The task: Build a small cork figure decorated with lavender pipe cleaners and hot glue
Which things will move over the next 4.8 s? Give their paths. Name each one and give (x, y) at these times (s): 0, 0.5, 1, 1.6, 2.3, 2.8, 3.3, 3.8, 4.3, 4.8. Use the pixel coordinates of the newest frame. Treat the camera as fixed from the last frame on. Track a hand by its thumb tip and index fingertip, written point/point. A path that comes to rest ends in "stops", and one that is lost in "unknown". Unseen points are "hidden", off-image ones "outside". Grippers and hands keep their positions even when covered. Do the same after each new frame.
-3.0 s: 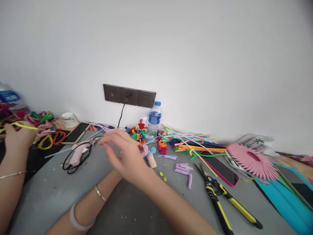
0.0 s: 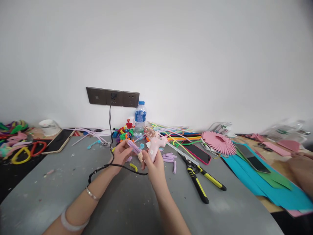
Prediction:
pink hot glue gun: (155, 143) (154, 142) (154, 142) (156, 148) (148, 153) (148, 153) (150, 152) (153, 152) (155, 150) (149, 151)
lavender pipe cleaner bundle: (134, 146) (136, 147) (137, 149) (129, 141) stops
left hand: (133, 147)/(132, 145) (136, 149)/(135, 146) (138, 148)/(136, 148) (129, 142)/(127, 139) (130, 144)/(130, 141) stops
right hand: (142, 150)/(146, 152) (142, 150)/(145, 152) (142, 151)/(146, 150) (150, 157)/(147, 160) (143, 159)/(138, 162) (143, 159)/(138, 164) (145, 159)/(141, 165) (148, 157)/(145, 164) (149, 155)/(146, 159) (144, 158)/(141, 165)

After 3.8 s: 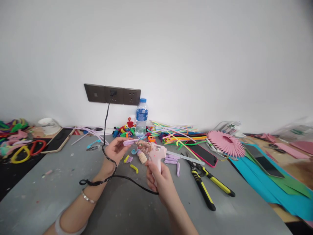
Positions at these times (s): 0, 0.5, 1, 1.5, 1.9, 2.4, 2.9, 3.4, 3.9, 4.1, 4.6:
pink hot glue gun: (155, 153) (157, 152) (150, 153) (153, 153) (156, 152) (161, 151) (83, 121) (66, 161) (71, 162) stops
lavender pipe cleaner bundle: (130, 142) (130, 142) (130, 143) (129, 143) (130, 142) (130, 142) (138, 152) (136, 151) (132, 142) (134, 144) (137, 147)
short lavender pipe cleaner piece: hidden hidden hidden hidden hidden hidden (160, 150) (160, 150) (160, 150) (160, 150) (153, 149)
left hand: (130, 145)/(129, 141) (130, 144)/(128, 141) (131, 146)/(130, 142) (131, 145)/(129, 141) (130, 144)/(129, 141) (129, 144)/(128, 140) (137, 153)/(137, 149) (136, 151)/(137, 149) (132, 144)/(130, 142) (134, 145)/(131, 142) (137, 148)/(134, 146)
right hand: (149, 160)/(146, 166) (150, 157)/(147, 161) (145, 161)/(142, 168) (147, 160)/(146, 167) (148, 159)/(148, 167) (154, 155)/(149, 158) (77, 133)/(77, 142) (73, 170)/(78, 153) (148, 154)/(143, 154) (166, 148)/(162, 148) (156, 150)/(156, 152)

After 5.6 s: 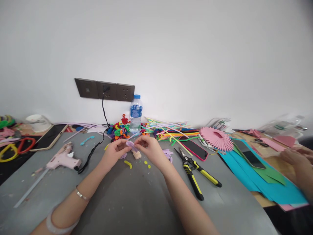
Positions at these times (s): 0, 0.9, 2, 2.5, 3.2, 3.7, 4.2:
right hand: (136, 146)/(134, 147) (136, 147)/(133, 149) (139, 147)/(143, 142) (140, 141)/(137, 139) (137, 148)/(136, 149) stops

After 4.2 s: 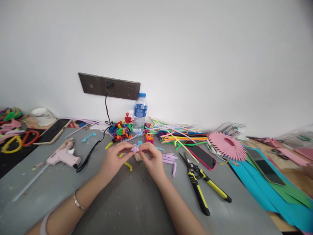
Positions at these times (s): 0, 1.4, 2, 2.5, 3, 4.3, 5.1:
pink hot glue gun: (63, 155) (63, 155) (63, 155) (63, 155) (63, 155) (63, 155) (122, 107)
lavender pipe cleaner bundle: (135, 149) (135, 149) (136, 152) (134, 159) (133, 162) (133, 151) (119, 145)
left hand: (134, 152)/(135, 150) (134, 151)/(135, 150) (132, 151)/(134, 148) (134, 161)/(130, 159) (134, 166)/(131, 161) (133, 153)/(132, 148) (127, 140)/(127, 136)
right hand: (139, 151)/(138, 153) (138, 152)/(138, 153) (139, 152)/(141, 152) (137, 160)/(138, 159) (136, 162)/(137, 161) (63, 163)/(61, 157) (116, 123)/(112, 126)

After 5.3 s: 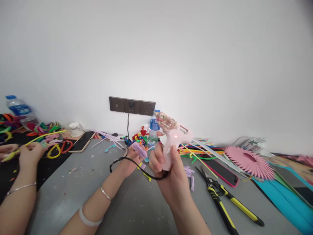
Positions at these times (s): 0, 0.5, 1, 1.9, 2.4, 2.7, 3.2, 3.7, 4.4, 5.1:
pink hot glue gun: (173, 136) (158, 155) (157, 154) (156, 158) (156, 159) (157, 159) (158, 160) (158, 162) (160, 161) (164, 158)
lavender pipe cleaner bundle: (140, 150) (133, 144) (134, 147) (131, 144) (129, 143) (129, 144) (131, 144) (131, 144) (133, 144) (138, 146)
left hand: (139, 151)/(140, 147) (131, 142)/(137, 141) (133, 144)/(138, 146) (130, 142)/(132, 140) (127, 140)/(130, 138) (128, 140)/(131, 139) (129, 141)/(132, 140) (129, 142)/(131, 141) (130, 143)/(133, 139) (136, 147)/(138, 142)
right hand: (172, 143)/(160, 147) (157, 163)/(150, 172) (155, 164)/(150, 174) (154, 168)/(145, 174) (155, 170)/(145, 174) (156, 169)/(145, 172) (156, 170)/(146, 174) (156, 172)/(146, 176) (158, 171)/(153, 180) (162, 167)/(151, 168)

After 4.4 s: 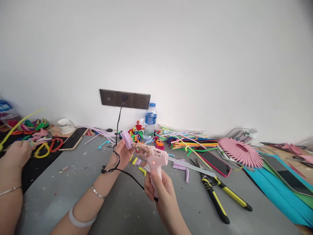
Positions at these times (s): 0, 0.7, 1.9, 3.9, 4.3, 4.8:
pink hot glue gun: (155, 157) (158, 154) (157, 155) hidden (81, 161) (87, 163)
lavender pipe cleaner bundle: (127, 140) (132, 142) (132, 142) (142, 146) (139, 143) (139, 143)
left hand: (124, 140)/(127, 135) (130, 143)/(132, 138) (132, 142)/(133, 139) (143, 146)/(141, 146) (139, 144)/(139, 145) (139, 142)/(138, 142)
right hand: (152, 168)/(147, 177) (156, 164)/(145, 165) (155, 165)/(145, 169) unknown

